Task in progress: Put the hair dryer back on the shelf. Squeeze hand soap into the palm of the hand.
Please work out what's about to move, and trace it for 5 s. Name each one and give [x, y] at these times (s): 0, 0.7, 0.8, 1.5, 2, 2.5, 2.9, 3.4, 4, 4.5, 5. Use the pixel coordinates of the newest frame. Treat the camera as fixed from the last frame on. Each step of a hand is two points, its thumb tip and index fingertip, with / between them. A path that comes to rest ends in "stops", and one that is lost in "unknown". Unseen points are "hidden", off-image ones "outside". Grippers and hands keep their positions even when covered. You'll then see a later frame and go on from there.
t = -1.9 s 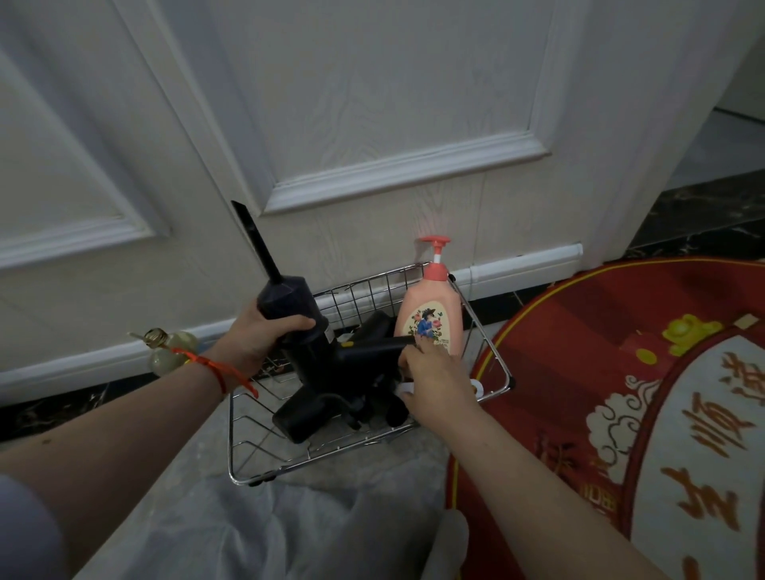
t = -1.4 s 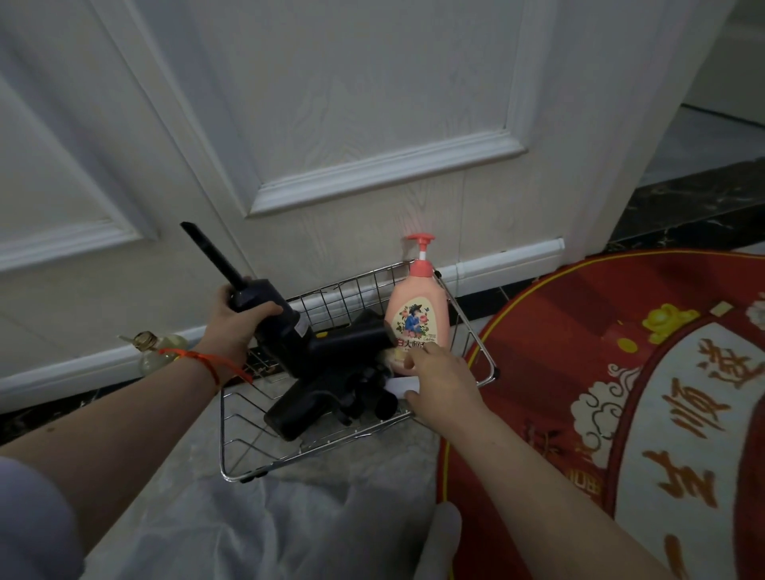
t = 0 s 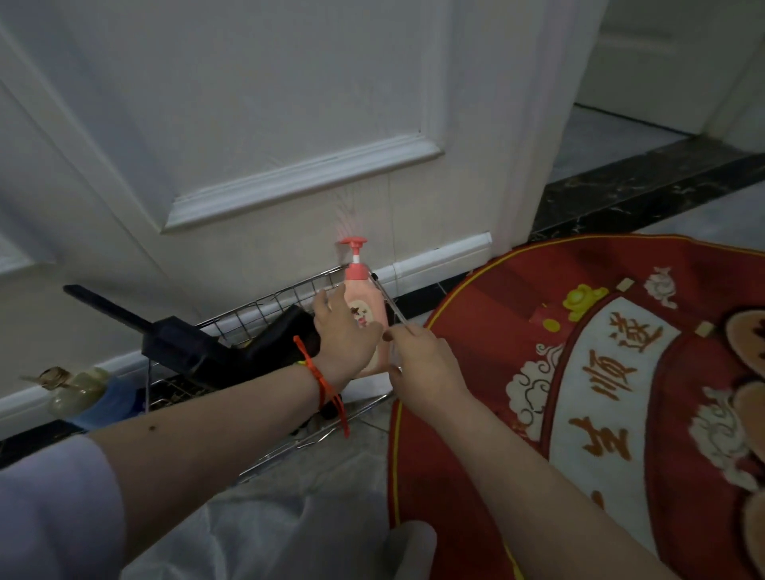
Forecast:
round red floor mat: [646, 407] [646, 407] [646, 407] outside outside outside outside outside outside outside outside
left hand: [374, 322]/[339, 283] [595, 445]/[602, 382] [601, 475]/[626, 417] [691, 506]/[709, 434] outside/[756, 452] [723, 458]/[723, 444] [679, 417]/[683, 387] [760, 556]/[741, 508] [682, 428]/[677, 393] [738, 520]/[703, 468] [700, 476]/[706, 452]
right hand: [393, 356]/[381, 327] [644, 476]/[669, 450] [669, 509]/[708, 487] [681, 521]/outside outside [735, 509]/outside [675, 480]/outside outside [657, 491]/outside outside [703, 522]/outside

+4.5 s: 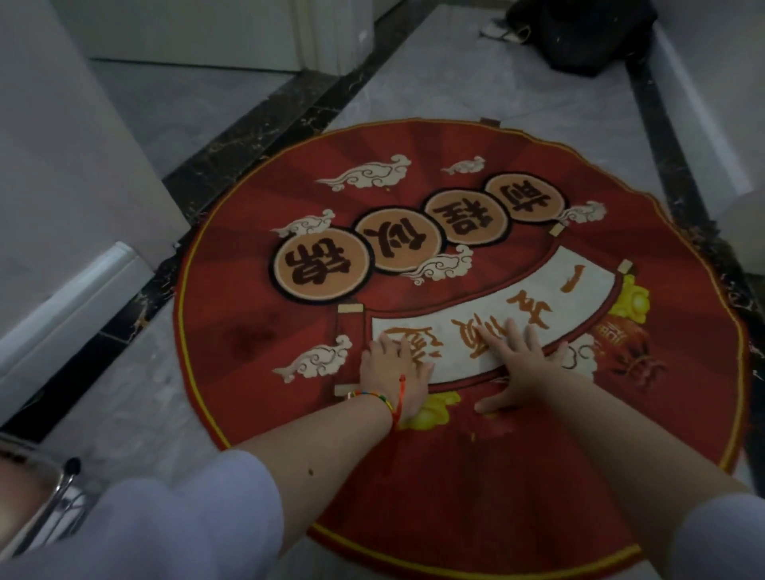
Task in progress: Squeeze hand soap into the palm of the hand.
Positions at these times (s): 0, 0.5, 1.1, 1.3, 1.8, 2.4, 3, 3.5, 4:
pink pump soap bottle: [18, 496] [18, 496] [18, 496] [18, 496] [18, 496] [18, 496] outside outside [160, 305]
round red floor mat: [452, 299] [462, 301] [457, 303] [454, 306] [426, 301] stops
left hand: [427, 360]/[401, 337] [399, 345]/[399, 323] [417, 372]/[412, 339] [415, 373]/[408, 338] [305, 303]/[299, 262] outside outside outside [68, 227]/[76, 235]
right hand: [471, 411]/[482, 324] [415, 378]/[462, 335] [430, 393]/[468, 338] [430, 390]/[465, 333] [310, 316]/[340, 270] [40, 387]/[66, 331] outside outside [83, 313]/[130, 275]

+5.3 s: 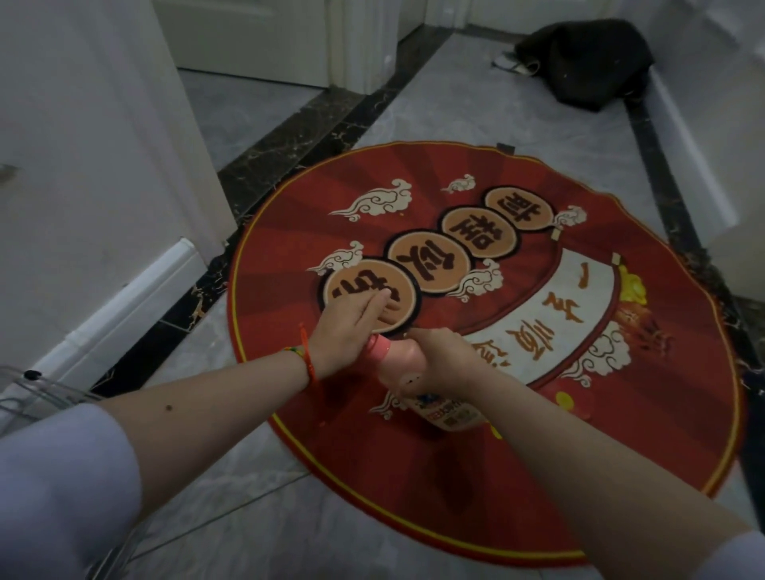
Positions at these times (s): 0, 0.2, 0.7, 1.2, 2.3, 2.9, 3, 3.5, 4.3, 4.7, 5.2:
pink pump soap bottle: [421, 377] [420, 377] [421, 391] [411, 395] [415, 386] [427, 381] [426, 381] [422, 378] [457, 395] [547, 474] [543, 490]
left hand: [385, 290]/[397, 308] [379, 288]/[394, 312] [371, 289]/[399, 307] [347, 293]/[386, 308] [369, 282]/[402, 294] [374, 272]/[405, 285] [373, 279]/[404, 292] [371, 271]/[403, 284] [506, 245]/[506, 281] [526, 336]/[547, 370] [511, 382]/[543, 394]
right hand: [395, 387]/[401, 347] [398, 383]/[405, 345] [397, 399]/[406, 366] [387, 403]/[398, 363] [391, 385]/[407, 354] [407, 382]/[417, 345] [408, 388]/[419, 350] [405, 379]/[417, 344] [448, 402]/[464, 356] [541, 494]/[543, 446] [543, 512]/[549, 456]

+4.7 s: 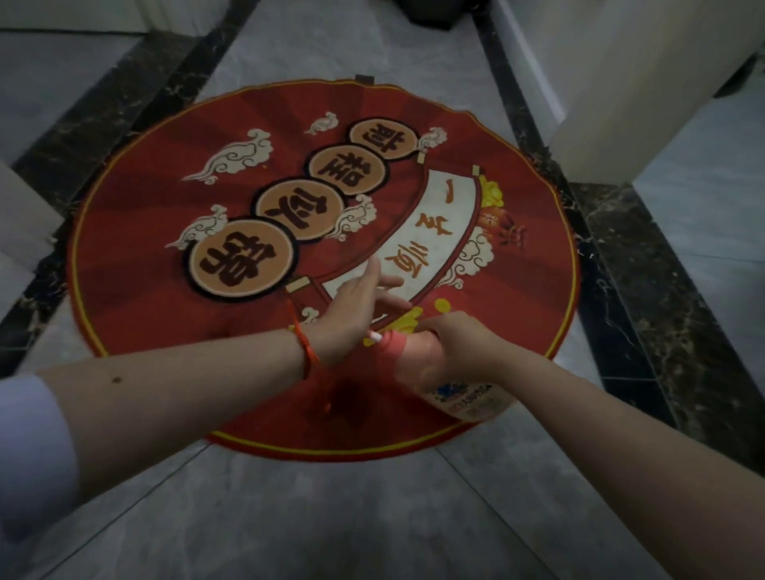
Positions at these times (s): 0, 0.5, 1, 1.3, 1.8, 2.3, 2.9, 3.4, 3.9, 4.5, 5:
pink pump soap bottle: [440, 371] [447, 386] [448, 384] [445, 377] [446, 362] [443, 366] [447, 374] [433, 379] [443, 369] [442, 374] [440, 361]
left hand: [373, 252]/[404, 280] [374, 298]/[407, 302] [367, 286]/[400, 288] [370, 289]/[400, 291] [360, 272]/[393, 277] [359, 292]/[388, 295] [365, 298]/[392, 303] [357, 307]/[383, 307] [369, 283]/[397, 289] [359, 269]/[393, 281] [329, 257]/[384, 271]
right hand: [412, 385]/[413, 346] [421, 399]/[423, 353] [423, 398]/[425, 352] [424, 392]/[425, 347] [427, 373]/[430, 333] [425, 378]/[421, 339] [428, 386]/[428, 348] [415, 391]/[414, 350] [421, 385]/[424, 340] [417, 389]/[416, 345] [411, 367]/[418, 330]

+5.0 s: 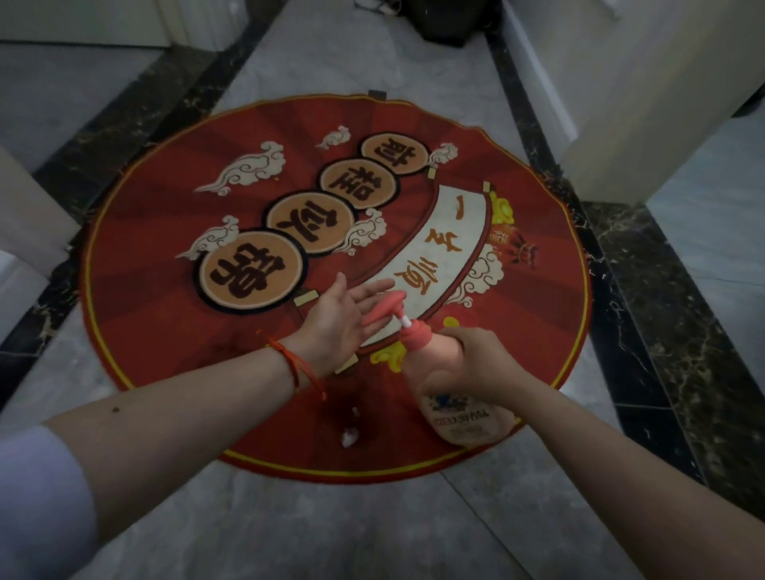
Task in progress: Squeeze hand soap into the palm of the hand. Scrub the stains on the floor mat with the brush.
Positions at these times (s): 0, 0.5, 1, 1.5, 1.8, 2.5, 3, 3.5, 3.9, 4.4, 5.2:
pink pump soap bottle: [448, 383] [251, 265] outside outside outside outside outside outside outside stops
white scrub brush: hidden hidden outside outside outside outside outside outside outside [200, 247] [267, 343]
left hand: [338, 273]/[393, 288] [53, 189]/[116, 168] outside outside outside outside outside outside outside [172, 318]/[138, 308] [252, 399]/[174, 347]
right hand: [418, 388]/[426, 350] [195, 265]/[211, 222] outside outside outside outside outside outside outside [226, 273]/[216, 278] [267, 359]/[292, 333]

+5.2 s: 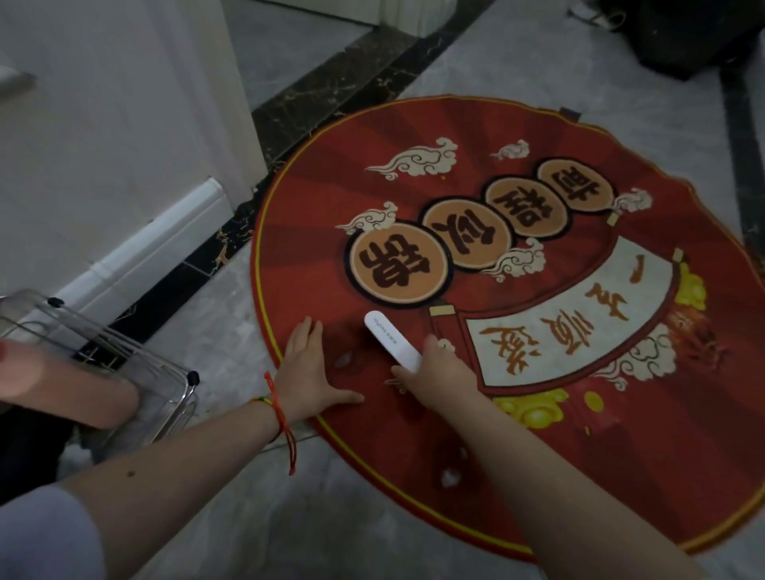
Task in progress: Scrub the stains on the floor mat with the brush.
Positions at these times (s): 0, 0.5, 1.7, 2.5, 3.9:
white scrub brush: [400, 347] [375, 330] [361, 335] [360, 345] [345, 368]
left hand: [369, 394]/[316, 314] [352, 400]/[308, 311] stops
right hand: [396, 362]/[422, 344] [378, 342]/[382, 307] [376, 345]/[369, 316] [380, 351]/[369, 325] [364, 373]/[350, 348]

